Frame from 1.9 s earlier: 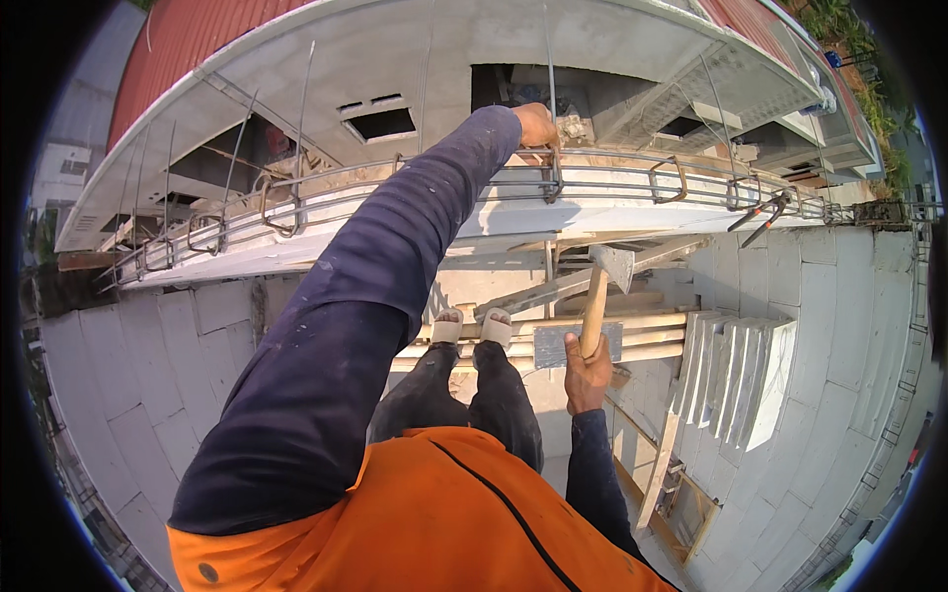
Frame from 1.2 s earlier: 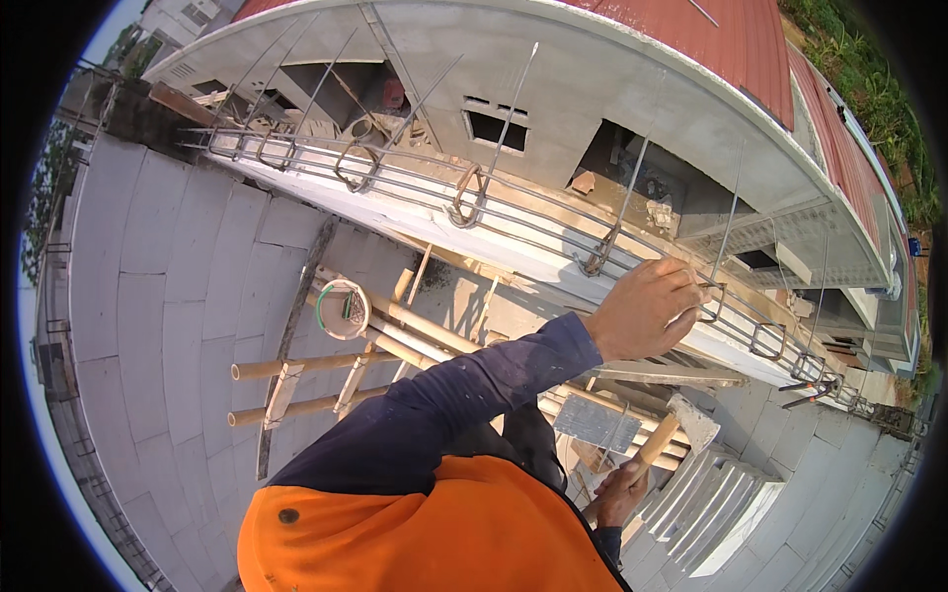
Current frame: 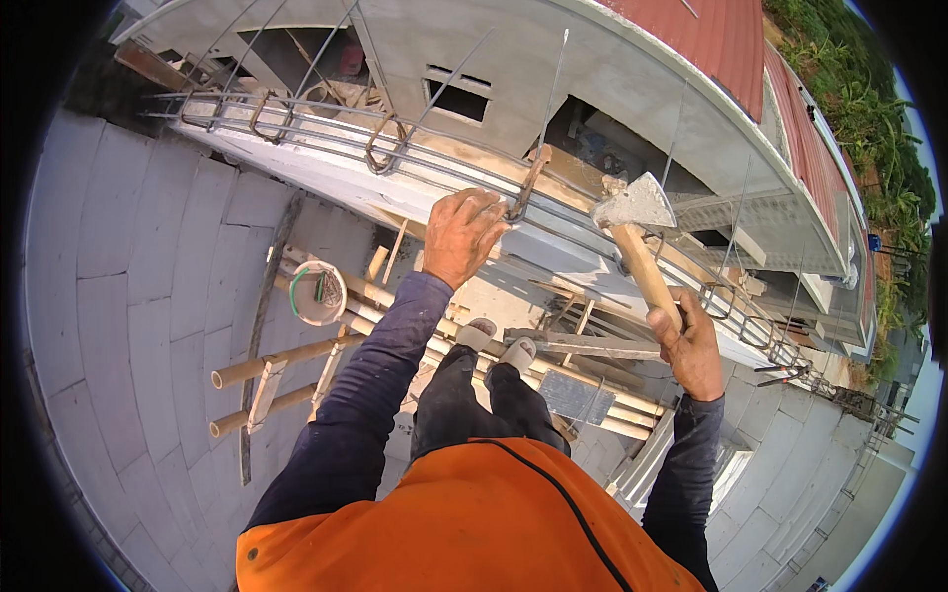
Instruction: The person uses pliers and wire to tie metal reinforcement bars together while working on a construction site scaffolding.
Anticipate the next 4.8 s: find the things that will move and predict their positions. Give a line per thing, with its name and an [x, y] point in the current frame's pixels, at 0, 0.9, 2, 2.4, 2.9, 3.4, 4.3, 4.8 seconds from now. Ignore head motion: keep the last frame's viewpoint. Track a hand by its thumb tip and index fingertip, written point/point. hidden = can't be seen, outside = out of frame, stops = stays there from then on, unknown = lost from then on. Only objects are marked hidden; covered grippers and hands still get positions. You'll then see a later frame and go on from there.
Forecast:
hatchet with wooden handle: [638, 255] [617, 233] [635, 238] [629, 236] [650, 241] stops
thin tie wire: hidden [674, 318] [674, 318] [674, 318] [731, 309] [661, 384] [615, 395] [662, 307]
left hand: [502, 229]/[504, 207] [504, 226]/[507, 205] [555, 216]/[562, 195] [566, 213]/[590, 179] [558, 217]/[579, 177] [665, 429]/[670, 393] [660, 415]/[646, 407] [678, 299]/[681, 287]
right hand: [652, 312]/[659, 308] [652, 264]/[675, 232] [684, 230]/[696, 228] [686, 235]/[682, 252] [760, 249]/[743, 256] [722, 427]/[725, 409] [679, 426]/[668, 418] [690, 339]/[681, 331]

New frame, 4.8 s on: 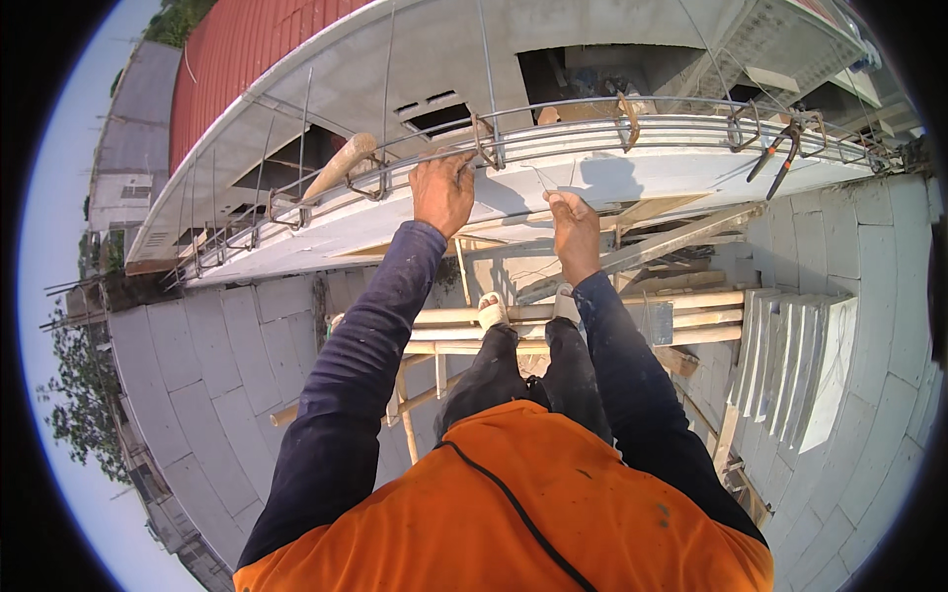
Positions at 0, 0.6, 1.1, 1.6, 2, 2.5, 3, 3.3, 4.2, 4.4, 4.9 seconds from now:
thin tie wire: [551, 184] [528, 176] [507, 180] [516, 180] [512, 186] [510, 187] [509, 186] [507, 192] [514, 186] [508, 179] [507, 177]
left hand: [470, 172]/[471, 159] [483, 160]/[474, 154] [486, 172]/[486, 174] [508, 187]/[513, 187] [503, 204]/[510, 185] [487, 196]/[487, 198] [484, 202]/[488, 202] [488, 202]/[492, 200] [496, 199]/[505, 199] stops
right hand: [554, 196]/[546, 194] [526, 178]/[522, 183] [521, 173]/[516, 172] [512, 181]/[515, 178] [504, 176]/[510, 173] [509, 174]/[515, 179] [504, 165]/[512, 181] [510, 178]/[511, 185] [516, 172]/[524, 163] [517, 174]/[521, 169] [513, 172]/[520, 176]

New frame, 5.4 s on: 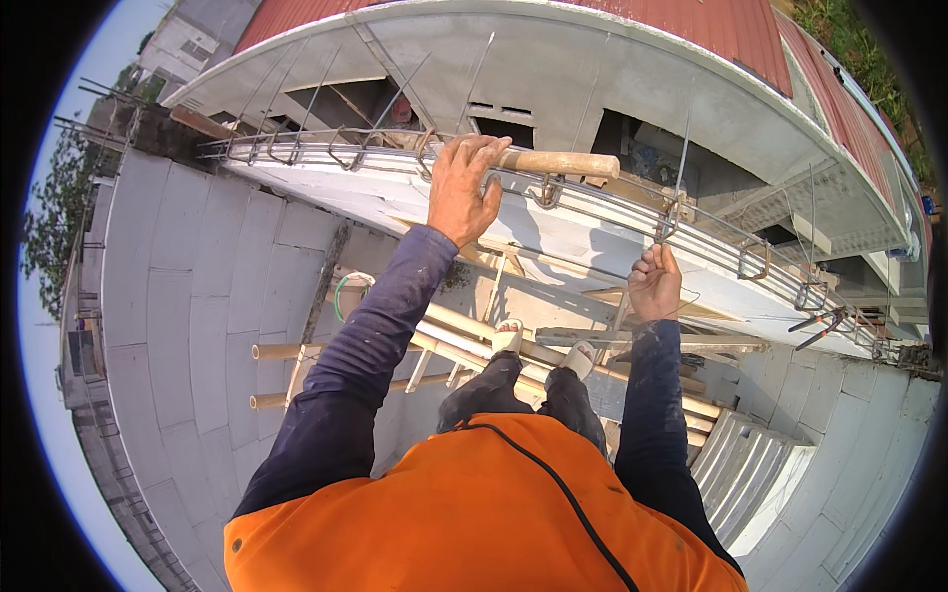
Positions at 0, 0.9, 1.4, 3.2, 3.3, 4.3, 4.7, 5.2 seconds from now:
pliers with orange and black handles: [822, 324] [822, 332] [878, 314] [670, 289] [671, 289] [677, 287] [678, 283] [666, 297]
left hand: [498, 177]/[505, 139] [500, 305]/[509, 279] [630, 290]/[629, 269] [651, 303]/[644, 296] [651, 303]/[644, 295] [656, 289]/[649, 299] [659, 281]/[653, 295] [671, 280]/[670, 292]
right hand: [669, 244]/[655, 245] [835, 313]/[836, 318] [905, 313]/[899, 317] [671, 303]/[655, 293] [671, 303]/[656, 293] [671, 300]/[656, 304] [668, 295]/[654, 315] [661, 316]/[646, 317]

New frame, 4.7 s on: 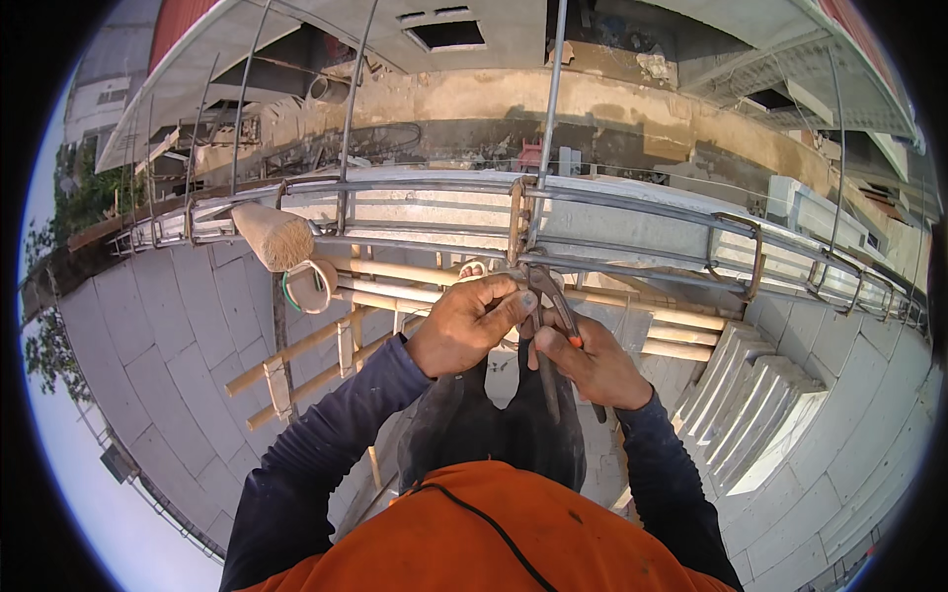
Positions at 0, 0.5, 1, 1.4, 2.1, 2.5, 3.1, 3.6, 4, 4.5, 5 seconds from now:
pliers with orange and black handles: [552, 318] [541, 331] [541, 330] [566, 308] [561, 290] [549, 291] [534, 373] [759, 423] [922, 363] [855, 250] [817, 293]
thin tie wire: [523, 284] [525, 277] [538, 270] [550, 258] [551, 250] [548, 261] [485, 381] [485, 275] [418, 344] [421, 415] [429, 444]
left hand: [529, 302]/[529, 317] [562, 285]/[564, 302] [564, 286]/[565, 313] [586, 290]/[578, 304] [579, 253]/[578, 280] [576, 281]/[564, 287] [475, 348]/[505, 358] [483, 276]/[480, 242] [417, 342]/[411, 322] [419, 407]/[414, 393] [415, 441]/[426, 410]
right hand: [539, 334]/[533, 348] [536, 361]/[532, 340] [561, 354]/[515, 362] [535, 373]/[555, 352] [544, 356]/[563, 338] [526, 350]/[539, 337] [550, 430]/[549, 408] [713, 463]/[722, 414] unknown

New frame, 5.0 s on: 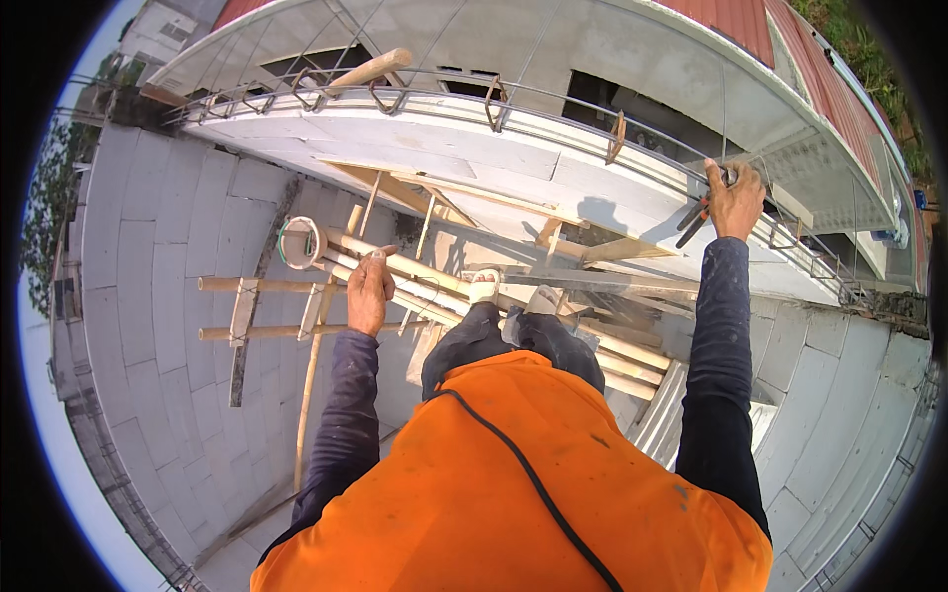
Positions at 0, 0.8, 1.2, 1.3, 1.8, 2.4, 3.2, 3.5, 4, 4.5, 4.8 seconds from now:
thin tie wire: [391, 255] [470, 186] [484, 203] [473, 201] [507, 183] [538, 186] [557, 140] [540, 119] [520, 118] [513, 126] [511, 131]
left hand: [380, 254]/[393, 252] [422, 165]/[451, 180] [419, 164]/[441, 182] [417, 152]/[441, 170] [484, 161]/[494, 188] [502, 131]/[494, 99] [508, 121]/[496, 104] [497, 135]/[490, 97] [492, 108]/[496, 98] [494, 112]/[495, 103] [491, 117]/[494, 103]
right hand: [707, 163]/[728, 165] [511, 239]/[520, 206] [559, 258]/[568, 236] [540, 282]/[544, 264] [526, 228]/[540, 189] [541, 199]/[540, 192] [552, 157]/[552, 138] [547, 140]/[548, 123] [532, 133]/[529, 117] [526, 123]/[528, 117] [523, 118]/[518, 118]

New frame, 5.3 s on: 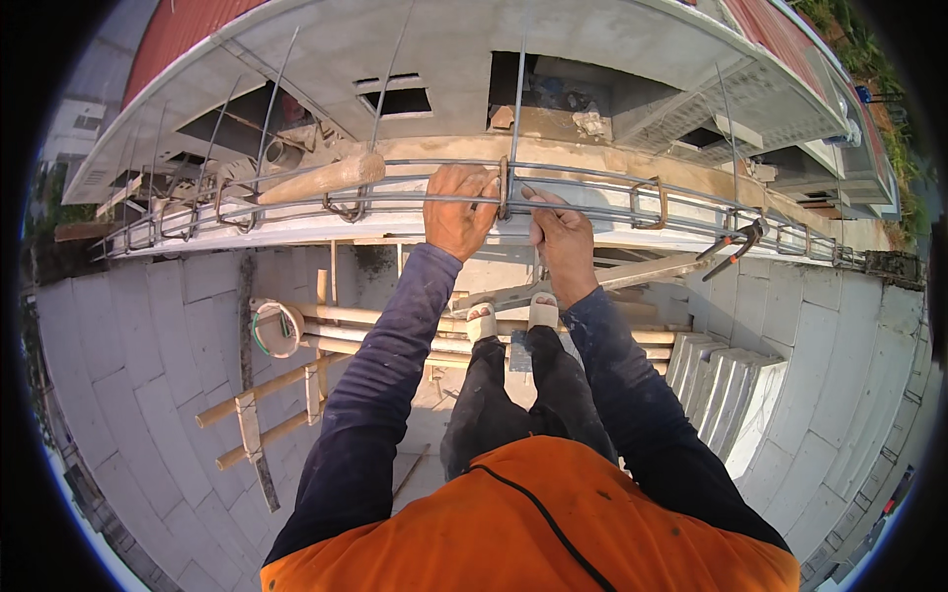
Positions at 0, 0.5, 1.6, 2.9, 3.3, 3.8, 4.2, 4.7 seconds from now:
thin tie wire: [523, 204] [505, 196] [515, 192] [520, 184] [530, 205] [539, 163] [544, 172] [545, 177]
left hand: [494, 189]/[494, 175] [492, 201]/[505, 181] [509, 177]/[502, 165] [518, 185]/[508, 165] [514, 172]/[507, 161] stops
right hand: [533, 206]/[522, 195] [516, 195]/[521, 183] [529, 201]/[527, 189] [531, 157]/[527, 186] [541, 187]/[550, 172] [549, 142]/[563, 157] [528, 148]/[547, 156] [544, 158]/[546, 171]

